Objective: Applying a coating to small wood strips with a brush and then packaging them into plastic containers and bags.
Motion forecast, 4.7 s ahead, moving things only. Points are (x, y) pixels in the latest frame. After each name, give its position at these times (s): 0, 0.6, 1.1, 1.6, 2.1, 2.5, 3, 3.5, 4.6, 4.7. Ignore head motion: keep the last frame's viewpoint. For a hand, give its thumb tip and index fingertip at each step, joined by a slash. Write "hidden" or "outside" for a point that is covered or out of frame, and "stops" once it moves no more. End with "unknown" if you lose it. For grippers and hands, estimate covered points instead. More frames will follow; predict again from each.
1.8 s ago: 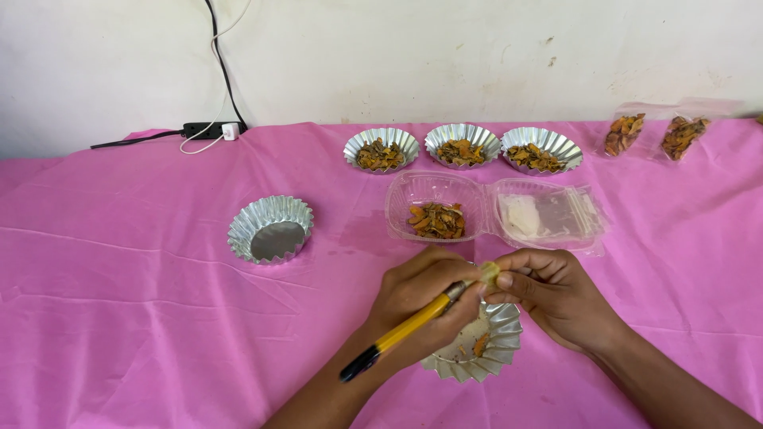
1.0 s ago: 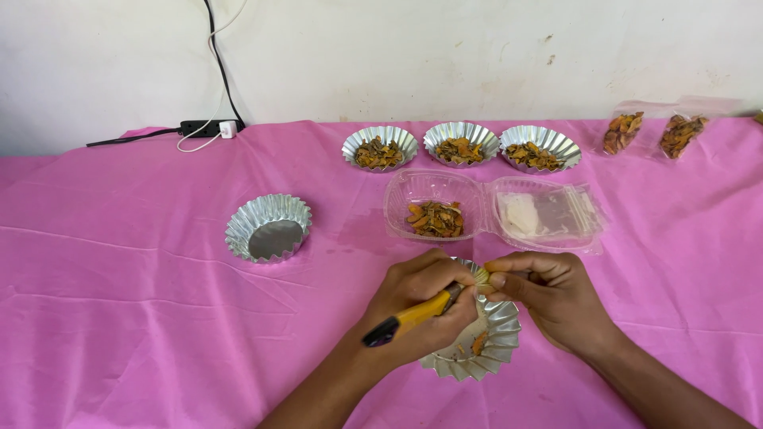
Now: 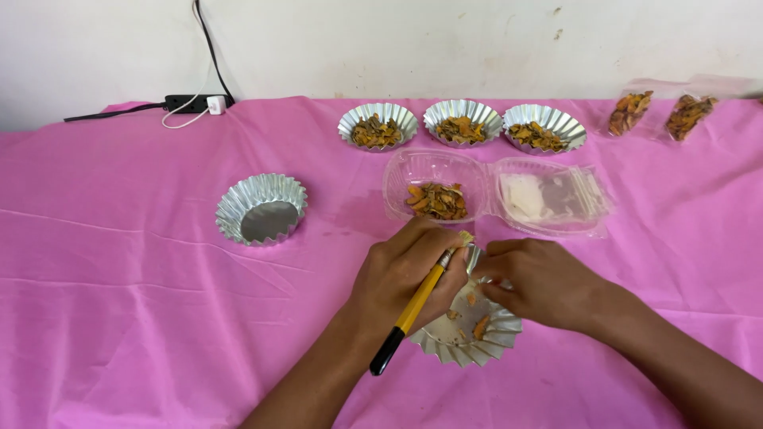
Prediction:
yellow-handled paintbrush: (422, 298) (431, 301) (419, 298) (431, 300) (423, 303) (425, 305) (423, 310) (438, 300) (427, 307) (434, 300)
small orange wood strip: (471, 298) (483, 287) (494, 277) (494, 263) (495, 271) (499, 265) (496, 265) (491, 264) (495, 267) (499, 267)
left hand: (458, 246)/(465, 244) (467, 261)/(469, 250) (479, 270)/(484, 263) (479, 282)/(486, 280) (484, 269)/(491, 266) (488, 272)/(489, 268) (490, 273)/(492, 264) (484, 279)/(485, 274) (483, 262)/(485, 257) (485, 274)/(488, 275)
right hand: (474, 288)/(496, 290) (478, 289)/(476, 292) (499, 281)/(485, 267) (505, 261)/(487, 258) (502, 271)/(493, 265) (509, 260)/(498, 263) (502, 270)/(486, 257) (498, 269)/(485, 256) (502, 270)/(494, 261) (503, 266)/(497, 263)

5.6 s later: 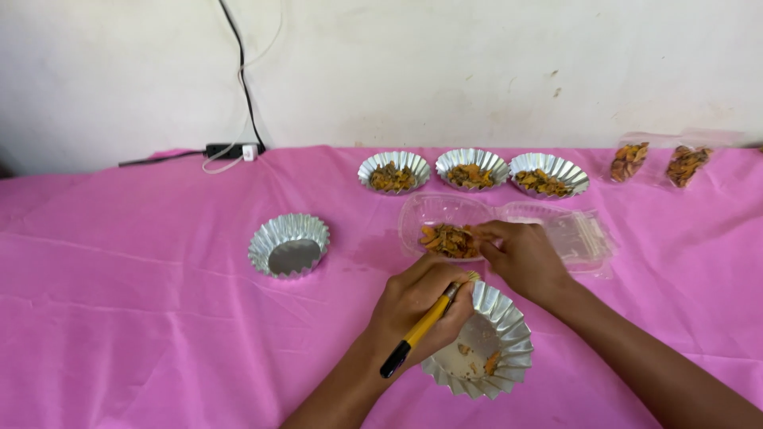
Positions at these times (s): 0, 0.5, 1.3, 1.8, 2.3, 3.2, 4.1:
long orange wood strip: (491, 363) (491, 365) (493, 302) (498, 299) stops
left hand: (462, 282)/(465, 280) (471, 286)/(469, 293) (481, 294)/(480, 290) (481, 296)/(490, 286) (477, 303)/(479, 303) (479, 293)/(484, 286) (480, 294)/(485, 292)
right hand: (476, 242)/(470, 230) (498, 361)/(504, 369) (490, 303)/(476, 293) (499, 300)/(485, 292) (502, 293)/(491, 287) stops

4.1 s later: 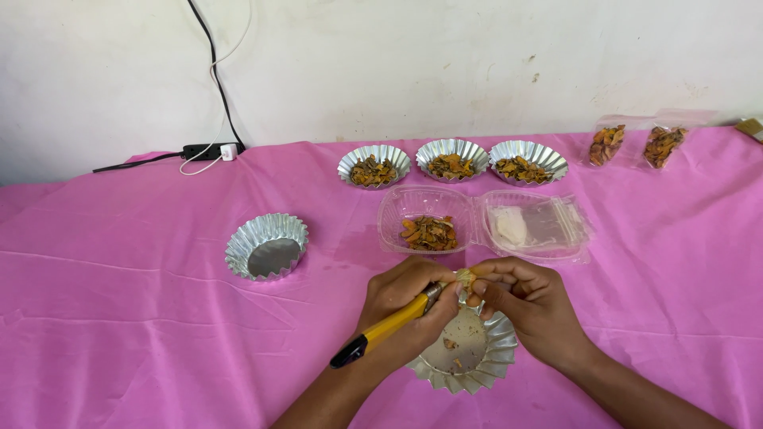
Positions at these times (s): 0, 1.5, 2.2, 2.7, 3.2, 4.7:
yellow-handled paintbrush: (401, 319) (419, 308) (410, 306) (391, 312) (397, 314) (402, 314)
long orange wood strip: (470, 286) (471, 287) (468, 254) hidden hidden hidden
thin brown wood chip: (451, 343) (451, 343) (451, 343) (451, 343) hidden (473, 287)
left hand: (451, 285)/(456, 283) (455, 307)/(454, 310) (448, 297)/(447, 298) (428, 266)/(429, 270) (427, 273)/(430, 271) (452, 296)/(451, 295)
right hand: (477, 288)/(467, 273) (475, 298)/(470, 280) (471, 261)/(470, 247) (462, 269)/(453, 265) (457, 340)/(471, 350) (481, 285)/(473, 280)

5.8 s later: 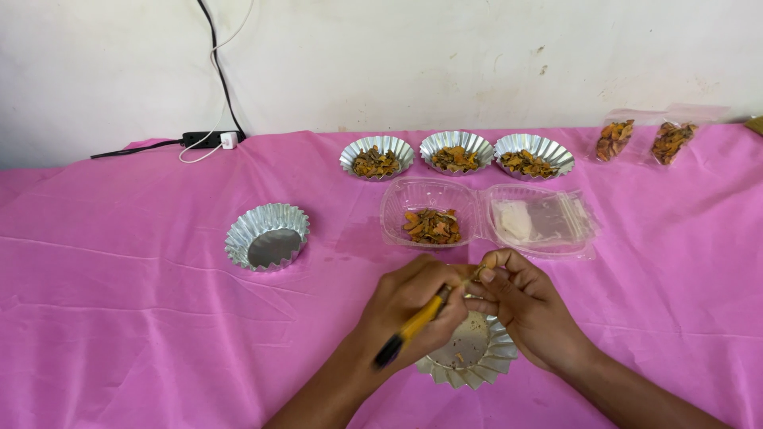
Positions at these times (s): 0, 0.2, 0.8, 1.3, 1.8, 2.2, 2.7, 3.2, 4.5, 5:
yellow-handled paintbrush: (423, 317) (434, 324) (414, 304) (425, 311) (387, 316) (396, 317) (404, 327) (396, 330) (400, 326) (413, 331)
thin brown wood chip: (480, 272) (476, 274) (481, 271) (481, 279) (480, 279) (485, 290) (487, 285) (483, 287) hidden hidden
tiny brown wood sliver: (459, 359) (459, 359) (459, 359) (459, 359) (459, 359) (459, 359) (459, 359) (459, 359) (459, 359) (466, 334)
left hand: (454, 294)/(447, 299) (460, 304)/(464, 301) (439, 261)/(441, 254) (463, 289)/(461, 286) (450, 273)/(452, 273) (464, 290)/(464, 290) (467, 290)/(465, 285) (460, 285)/(458, 288) (445, 273)/(444, 268) (453, 281)/(451, 279)
right hand: (484, 274)/(484, 275) (483, 274)/(482, 276) (486, 273)/(488, 277) (485, 278)/(475, 272) (487, 279)/(480, 280) (488, 292)/(469, 277) (493, 288)/(475, 278) (490, 288)/(473, 279) (460, 279)/(479, 292) (466, 356)/(477, 365)

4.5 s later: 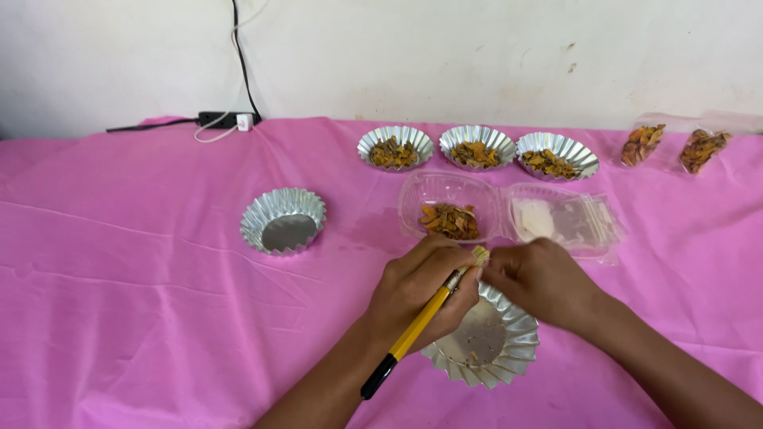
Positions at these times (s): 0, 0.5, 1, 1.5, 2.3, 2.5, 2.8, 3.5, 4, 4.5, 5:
yellow-handled paintbrush: (426, 317) (436, 323) (434, 328) (423, 311) (413, 310) (421, 298) (421, 296) (432, 303) (415, 294) (419, 305) (423, 304)
tiny brown wood sliver: (475, 356) (484, 332) (494, 306) (504, 280) (504, 282) (505, 280) (506, 282) (506, 277) (499, 231) hidden hidden
left hand: (475, 265)/(475, 261) (481, 275)/(481, 273) (485, 282)/(485, 273) (485, 280)/(491, 281) (485, 277)/(481, 284) (486, 283)/(482, 289) (491, 283)/(487, 291) (498, 291)/(494, 296) (479, 266)/(477, 275) (470, 258)/(470, 258) (469, 262)/(471, 253)
right hand: (480, 274)/(499, 288) (481, 352)/(493, 362) (483, 316)/(476, 319) (506, 282)/(497, 272) (507, 292)/(510, 276) (509, 289)/(509, 276) (507, 293)/(506, 277) (504, 290)/(502, 272) (497, 236)/(498, 224) (482, 257)/(487, 264) (500, 290)/(555, 303)

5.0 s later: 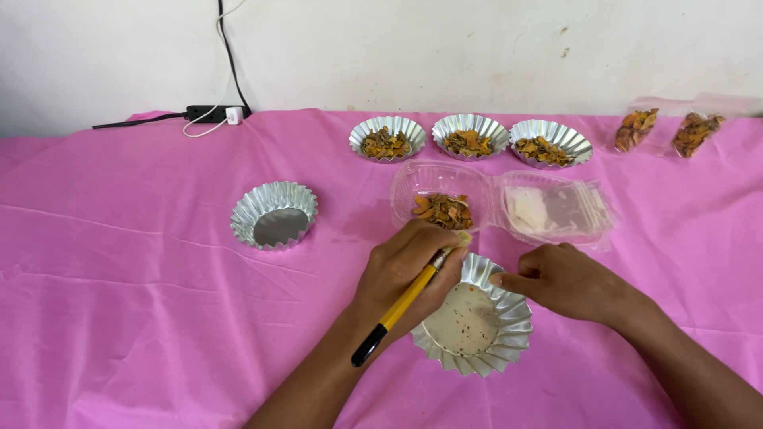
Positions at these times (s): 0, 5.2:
fluted metal tart tin: (470, 316) (237, 200)
right hand: (492, 278)/(546, 290) (291, 187)/(297, 195)

